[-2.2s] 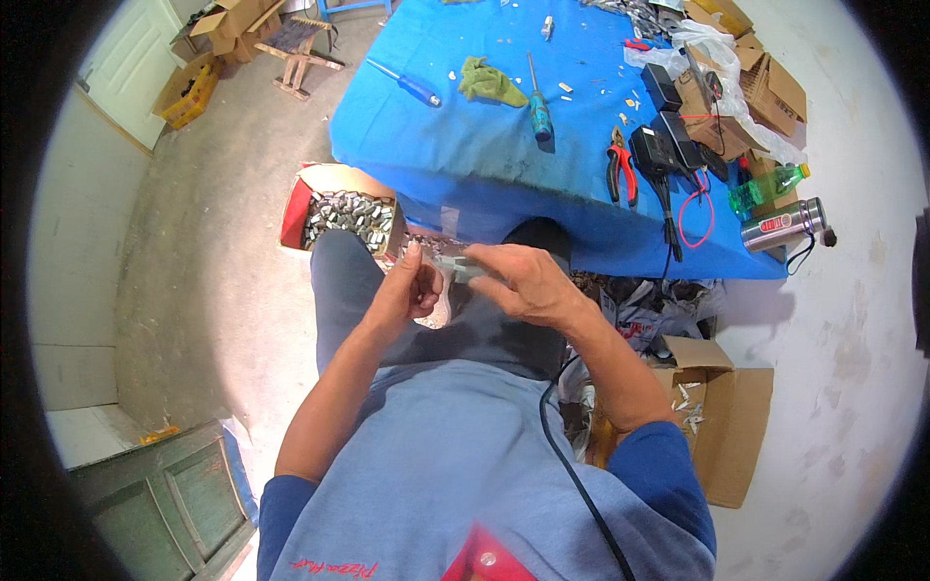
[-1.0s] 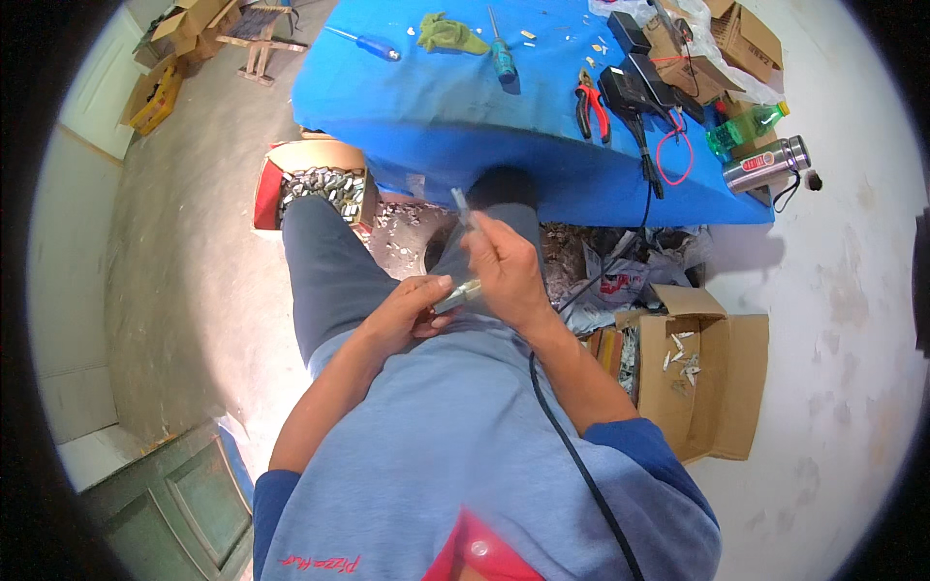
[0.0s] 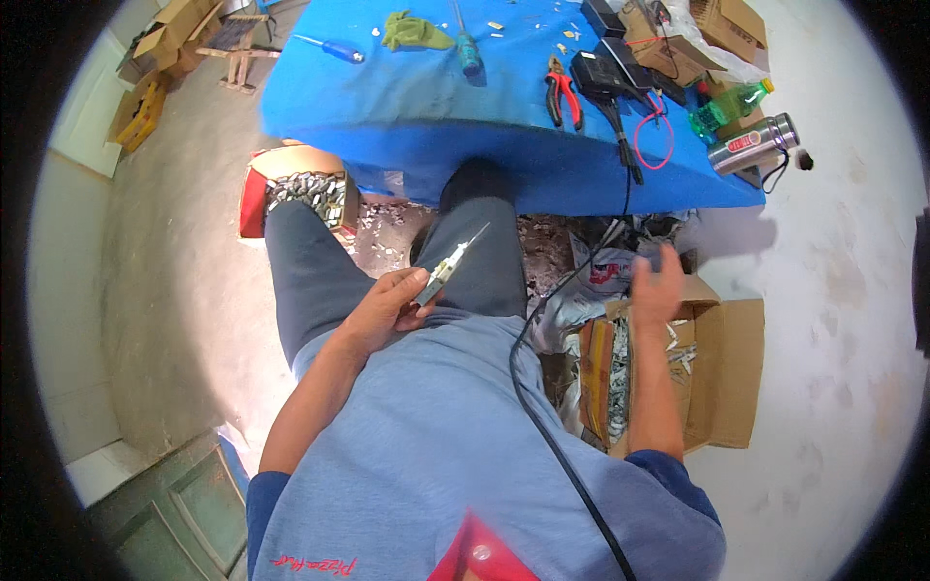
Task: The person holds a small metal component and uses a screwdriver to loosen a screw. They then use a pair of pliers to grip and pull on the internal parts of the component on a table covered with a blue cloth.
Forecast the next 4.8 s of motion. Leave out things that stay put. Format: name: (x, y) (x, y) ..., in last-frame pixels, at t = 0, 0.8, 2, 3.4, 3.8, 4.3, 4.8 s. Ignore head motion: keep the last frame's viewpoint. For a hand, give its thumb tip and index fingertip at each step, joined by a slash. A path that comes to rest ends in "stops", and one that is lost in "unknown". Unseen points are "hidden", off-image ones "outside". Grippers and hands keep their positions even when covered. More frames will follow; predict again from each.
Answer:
small metal folding-knife body: (439, 276) (433, 287) (400, 263) (405, 279) (404, 280) (393, 283) (359, 276)
left hand: (423, 265)/(436, 292) (449, 295)/(440, 304) (406, 273)/(386, 277) (420, 288)/(407, 286) (410, 287)/(401, 284) (401, 287)/(392, 285) (377, 272)/(378, 284)
right hand: (639, 268)/(661, 253) (459, 280)/(457, 271) (412, 266)/(420, 264) (416, 282)/(423, 274) (403, 293)/(425, 279) (392, 296)/(409, 288) (359, 266)/(376, 271)

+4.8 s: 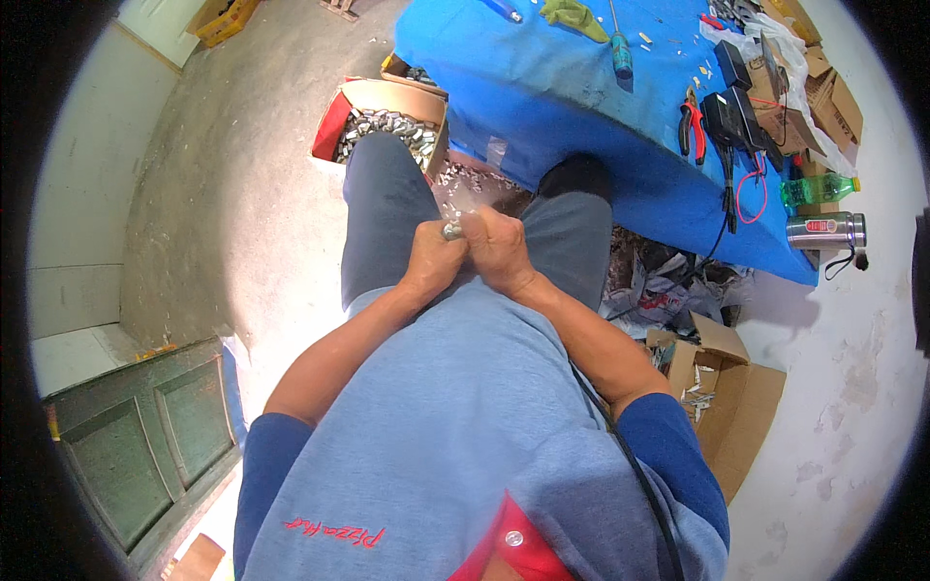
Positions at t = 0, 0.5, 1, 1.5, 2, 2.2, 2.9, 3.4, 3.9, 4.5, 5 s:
small metal folding-knife body: (452, 231) (473, 240) (486, 239) (489, 249) (508, 252) (513, 244) (496, 220) (489, 204) (488, 205) (497, 213) (497, 219)
red and black pliers: (692, 123) (692, 123) (692, 123) (692, 123) (692, 123) (692, 123) (692, 111) (702, 138) (564, 276) (553, 268) (553, 270)
left hand: (471, 233)/(466, 245) (490, 236)/(479, 247) (501, 236)/(485, 249) (500, 254)/(496, 249) (528, 263)/(519, 263) (528, 254)/(519, 256) (518, 221)/(507, 236) (511, 202)/(505, 206) (508, 207)/(496, 209) (498, 225)/(502, 211) (501, 233)/(503, 216)
right hand: (462, 221)/(472, 232) (647, 271)/(644, 266) (716, 327)/(717, 328) (504, 235)/(501, 238) (519, 225)/(510, 237) (532, 212)/(522, 224) (670, 118)/(685, 119) (716, 144)/(688, 138) (584, 332)/(540, 279) (576, 310)/(536, 276) (574, 316)/(538, 278)

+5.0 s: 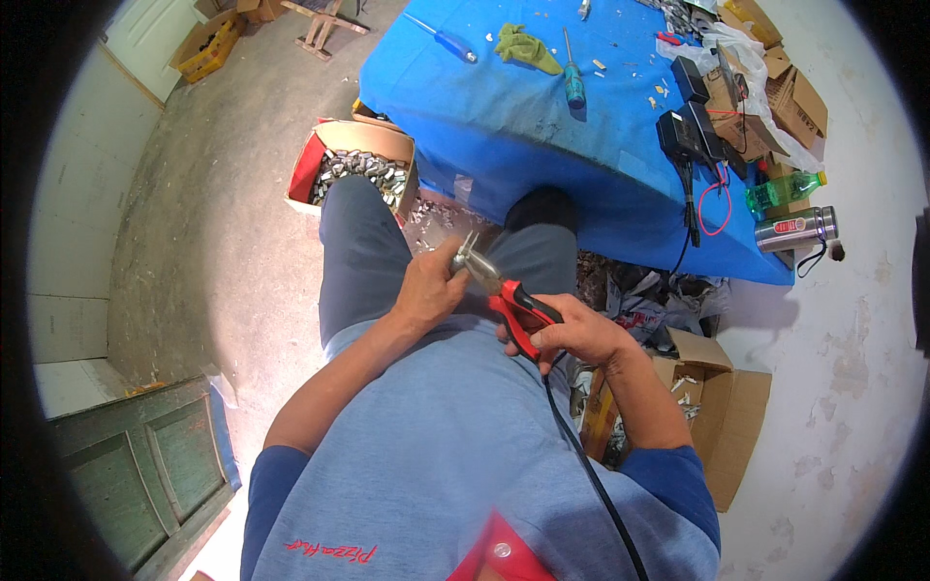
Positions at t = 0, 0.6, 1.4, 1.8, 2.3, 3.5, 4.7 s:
small metal folding-knife body: (461, 256) (467, 264) (472, 274) (474, 278) stops
red and black pliers: (513, 301) (528, 304) (526, 314) (523, 320) (530, 319) (524, 297) (501, 329)
left hand: (465, 269)/(466, 252) (467, 278)/(466, 261) (470, 286)/(470, 273) (471, 290)/(474, 278) (475, 292)/(474, 280) (483, 279)/(474, 286) (494, 271)/(474, 292)
right hand: (536, 343)/(502, 309) (554, 338)/(517, 312) (551, 337)/(523, 331) (538, 330)/(514, 337) (541, 323)/(523, 337) (532, 325)/(525, 306) (522, 352)/(495, 342)

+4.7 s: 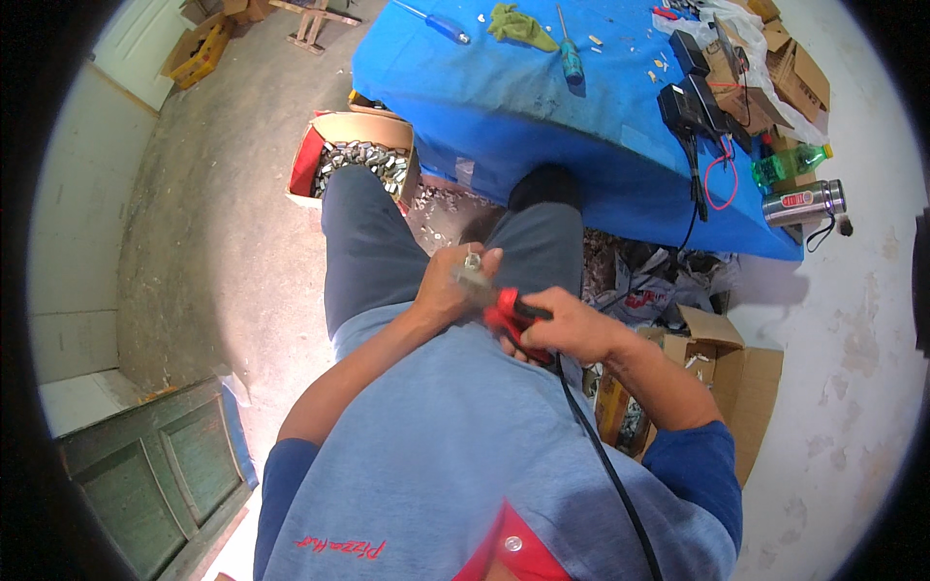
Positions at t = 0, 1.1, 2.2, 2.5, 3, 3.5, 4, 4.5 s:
small metal folding-knife body: (472, 263) (474, 255) (473, 255) (472, 253) (472, 255) (475, 259) (464, 258) (451, 256)
red and black pliers: (509, 309) (519, 268) (525, 271) (522, 270) (520, 271) (521, 272) (512, 256) (522, 247)
left hand: (500, 251)/(480, 274) (479, 265)/(471, 264) (487, 260)/(478, 264) (486, 260)/(478, 265) (487, 261)/(479, 266) (486, 266)/(481, 265) (482, 270)/(471, 271) (470, 252)/(458, 269)
right hand: (531, 332)/(504, 323) (538, 298)/(535, 254) (542, 298)/(531, 256) (539, 299)/(527, 257) (533, 300)/(515, 266) (536, 297)/(526, 262) (526, 265)/(524, 238) (531, 271)/(507, 256)

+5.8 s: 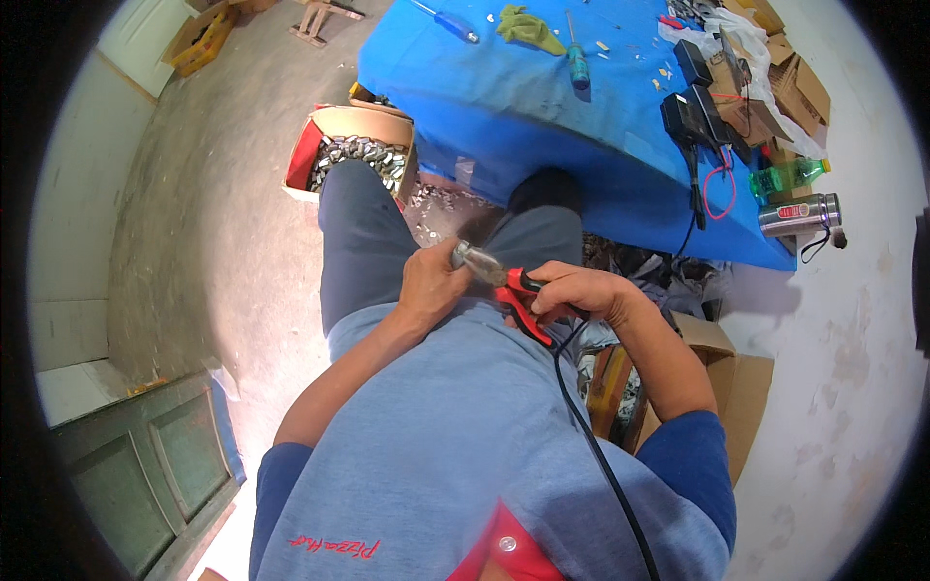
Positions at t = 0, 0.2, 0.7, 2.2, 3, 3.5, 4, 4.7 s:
red and black pliers: (514, 289) (514, 288) (521, 291) (513, 288) (514, 289) (516, 259) (518, 282) (519, 286)
right hand: (535, 307)/(514, 311) (535, 310)/(509, 308) (542, 314)/(511, 308) (529, 299)/(510, 309) (526, 298)/(505, 309) (518, 281)/(521, 277) (531, 301)/(513, 307) (530, 301)/(515, 310)

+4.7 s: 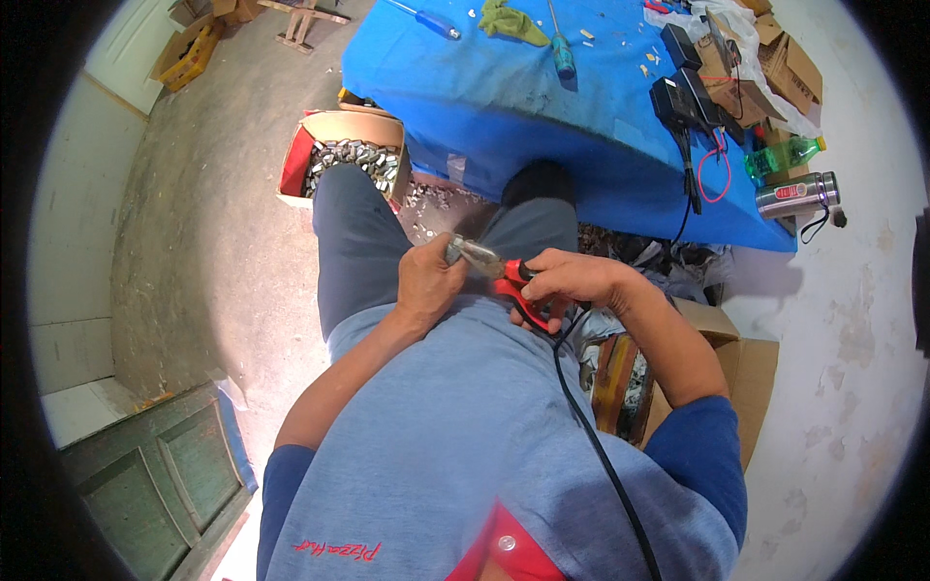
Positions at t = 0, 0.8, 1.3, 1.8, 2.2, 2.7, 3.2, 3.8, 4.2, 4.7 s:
red and black pliers: (513, 280) (516, 283) (514, 288) (508, 288) (515, 285) (524, 260) (523, 277) (510, 284) stops
left hand: (463, 252)/(456, 251) (467, 263)/(474, 260) (465, 261)/(472, 256) (466, 258)/(469, 254) (473, 253)/(472, 256) (477, 250)/(469, 268) (471, 246)/(462, 264) (468, 255)/(469, 257) (465, 257)/(470, 255) (465, 260)/(464, 260)
right hand: (526, 296)/(512, 305) (529, 298)/(518, 309) (521, 295)/(504, 311) (516, 297)/(504, 316) (521, 300)/(505, 306) (523, 302)/(498, 276) (530, 309)/(521, 298) (525, 312)/(513, 311) (529, 312)/(517, 312) (533, 309)/(523, 313)

